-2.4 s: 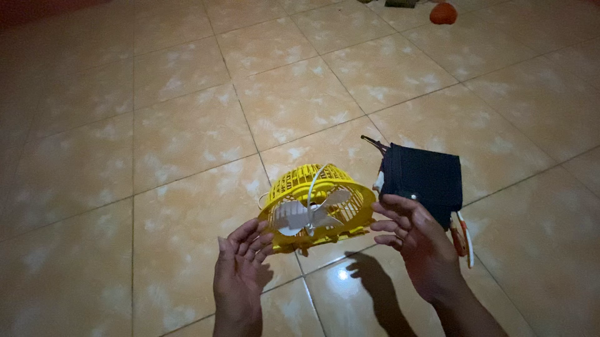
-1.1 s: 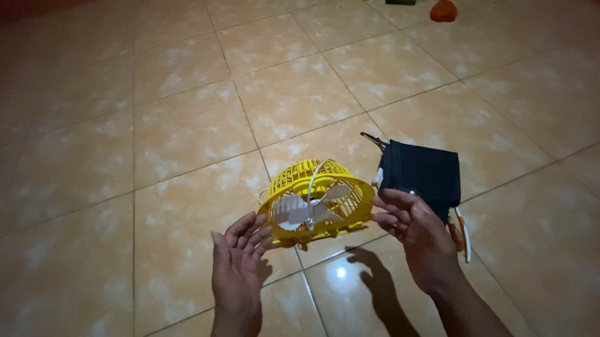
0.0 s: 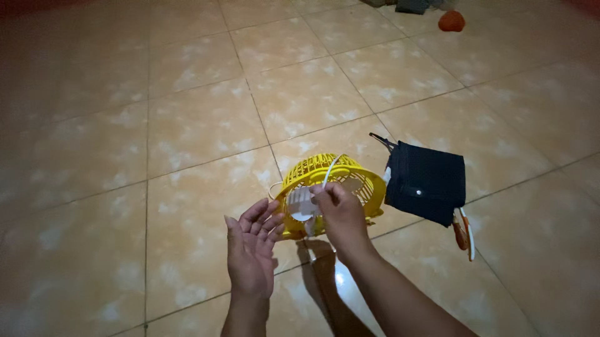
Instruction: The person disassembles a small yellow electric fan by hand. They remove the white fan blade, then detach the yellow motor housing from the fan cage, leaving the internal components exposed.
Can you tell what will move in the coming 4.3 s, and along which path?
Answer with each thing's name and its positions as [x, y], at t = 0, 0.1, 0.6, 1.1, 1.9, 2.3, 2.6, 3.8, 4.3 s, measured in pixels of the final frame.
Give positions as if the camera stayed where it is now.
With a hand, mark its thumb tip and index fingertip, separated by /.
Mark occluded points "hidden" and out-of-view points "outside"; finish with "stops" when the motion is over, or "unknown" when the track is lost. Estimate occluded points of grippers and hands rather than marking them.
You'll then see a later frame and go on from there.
yellow fan cage with motor housing: [328, 195] [328, 195] [328, 195] [328, 195] [332, 197] [339, 208] [344, 223] [340, 232] [339, 237]
white three-blade propeller: [309, 203] [309, 203] [309, 203] [309, 203] [328, 205] [340, 203] [342, 214] [334, 220] [335, 228]
white power cord with plug: [329, 172] [338, 169] [422, 190] [409, 221] [361, 180] stops
left hand: [226, 219]/[264, 203] [225, 219]/[264, 202] [234, 214]/[266, 201] [260, 212]/[265, 205] [284, 219]/[281, 212] [287, 224]/[285, 217] [292, 229]/[295, 231] [318, 259]/[324, 240] [324, 265]/[327, 248]
right hand: [313, 188]/[311, 193] [330, 179]/[323, 185] [431, 203]/[424, 203] [408, 237]/[418, 228] [345, 225]/[350, 206] [345, 226]/[346, 222] [360, 227]/[357, 222] [330, 232]/[342, 219] [332, 252]/[337, 227]

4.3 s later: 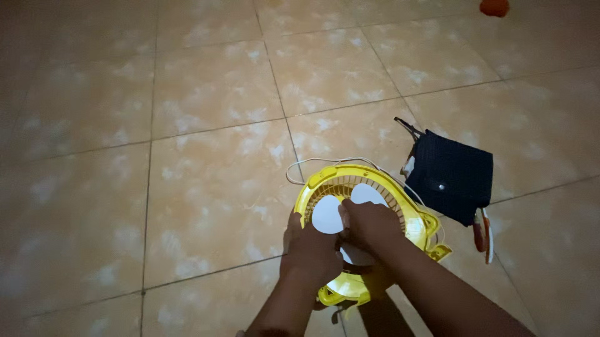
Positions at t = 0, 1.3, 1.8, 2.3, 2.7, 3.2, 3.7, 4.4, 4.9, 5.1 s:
orange-handled screwdriver: [478, 233] hidden [474, 229] [441, 212] [395, 237] [376, 249] [383, 235] [383, 231] [375, 230] [374, 229]
left hand: [333, 253]/[337, 236] [341, 250]/[339, 241] [342, 252]/[336, 251] [361, 233]/[352, 196] [365, 235]/[342, 219] [353, 228]/[349, 207] [336, 227]/[350, 213] [344, 226]/[351, 212] stops
right hand: [339, 240]/[347, 215] [464, 194]/[467, 197] [469, 240]/[483, 235] [446, 226]/[456, 228] [397, 246]/[406, 244] [368, 261]/[381, 256] [376, 259]/[381, 250] [372, 247]/[379, 241] [372, 235]/[376, 245] [372, 234]/[376, 242]

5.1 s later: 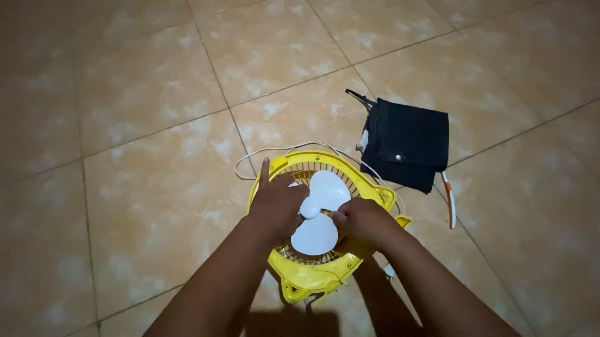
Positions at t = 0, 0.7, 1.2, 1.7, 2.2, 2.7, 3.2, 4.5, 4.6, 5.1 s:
yellow fan cage with motor housing: [319, 216] [317, 218] [309, 224] [307, 222] [311, 220] stops
orange-handled screwdriver: [332, 213] [346, 185] [327, 187] [353, 209] [345, 211] [341, 211] [330, 211] [330, 213] [332, 213] [358, 209]
left hand: [304, 218]/[308, 202] [294, 222]/[305, 180] [310, 236]/[289, 226] [301, 234]/[293, 206] [303, 230]/[298, 203] [306, 227]/[305, 200] [303, 232]/[303, 205] [296, 250]/[306, 232] [300, 246]/[309, 228] [287, 257]/[304, 224]
right hand: [333, 217]/[339, 224] [341, 193]/[345, 190] [329, 196]/[333, 193] [353, 214]/[362, 214] [351, 227]/[357, 225] [347, 222]/[348, 221] [342, 228]/[338, 218] [332, 214]/[340, 217] [332, 214]/[342, 219] [371, 221]/[379, 221]

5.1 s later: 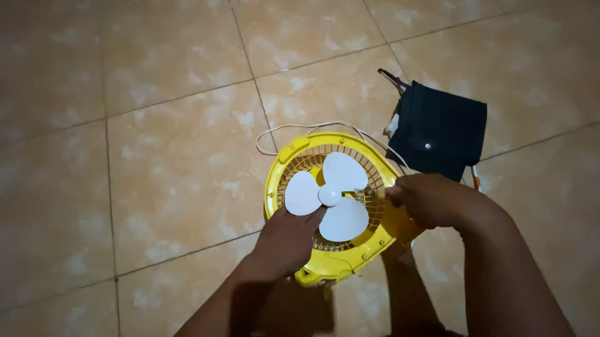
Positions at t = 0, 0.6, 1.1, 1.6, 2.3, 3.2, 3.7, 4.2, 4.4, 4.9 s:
white three-blade propeller: [329, 195] [333, 197] [330, 194] [330, 193] [326, 193] [326, 197] [319, 193] [318, 190] [310, 172] [237, 158]
orange-handled screwdriver: [380, 193] [348, 162] [379, 186] [352, 193] [351, 192] [359, 194] [351, 186] [364, 183] [362, 168] [348, 169]
left hand: [304, 233]/[324, 203] [310, 221]/[311, 205] [327, 215]/[315, 184] [327, 243]/[327, 226] [322, 242]/[328, 205] [323, 241]/[335, 201] [322, 241]/[328, 203] [323, 236]/[322, 200] [316, 222]/[325, 187] [256, 174]/[259, 164]
right hand: [392, 206]/[401, 207] [356, 167]/[355, 163] [378, 187]/[387, 186] [359, 197]/[363, 194] [353, 190]/[364, 197] [363, 193]/[365, 196] [364, 192]/[356, 195] [356, 197]/[378, 205] [356, 183]/[365, 194] [347, 171]/[345, 186]

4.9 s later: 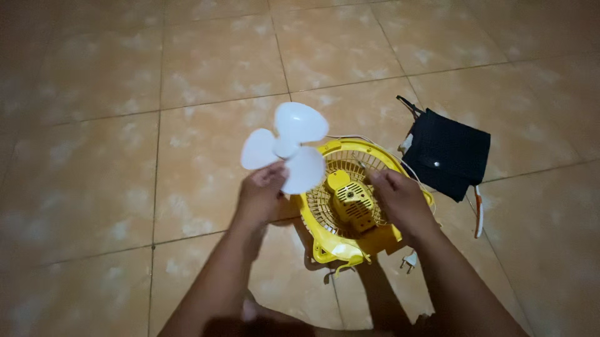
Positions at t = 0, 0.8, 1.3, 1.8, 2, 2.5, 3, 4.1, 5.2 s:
white three-blade propeller: [286, 147] [252, 179] [259, 179] stops
orange-handled screwdriver: [372, 174] [411, 171] [426, 170] [403, 198] [401, 203] [402, 190] [400, 185] [388, 191] [377, 202]
left hand: [290, 170]/[291, 162] [241, 194]/[239, 196] [273, 193]/[267, 203] [307, 202]/[302, 197] [304, 198]/[290, 182] [343, 253]/[336, 215] [368, 277]/[368, 238] [373, 270]/[375, 242] [384, 274]/[381, 242]
right hand: [371, 175]/[367, 190] [409, 180]/[411, 178] [423, 177]/[431, 176] [408, 206]/[412, 210] [408, 206]/[413, 206] [406, 197]/[411, 188] [402, 191]/[404, 178] [384, 195]/[393, 190] [381, 197]/[386, 203]

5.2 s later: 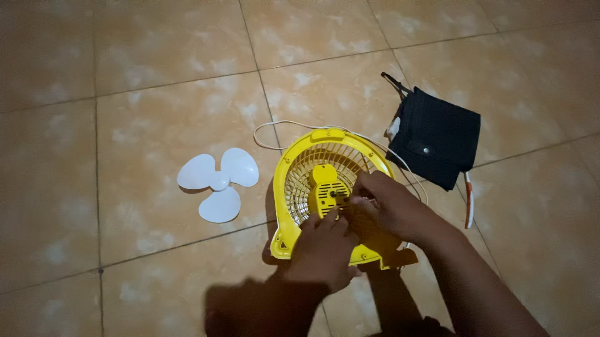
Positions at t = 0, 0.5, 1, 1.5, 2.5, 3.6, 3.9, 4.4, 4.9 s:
orange-handled screwdriver: [350, 199] [355, 195] [357, 195] [354, 195] [364, 190] stops
left hand: [359, 277]/[355, 242] [286, 192]/[276, 187] [293, 197]/[288, 182] [293, 198]/[289, 185] [294, 200]/[288, 191] [292, 201]/[285, 195] [293, 201]/[284, 195] [290, 200]/[284, 195] [288, 203]/[282, 195]
right hand: [354, 195]/[360, 200] [359, 188]/[372, 186] [363, 191]/[363, 191] [358, 182]/[354, 192] [370, 179]/[373, 171] [376, 183]/[365, 174] [369, 180]/[370, 177] [364, 182]/[355, 179] [370, 185]/[361, 180]

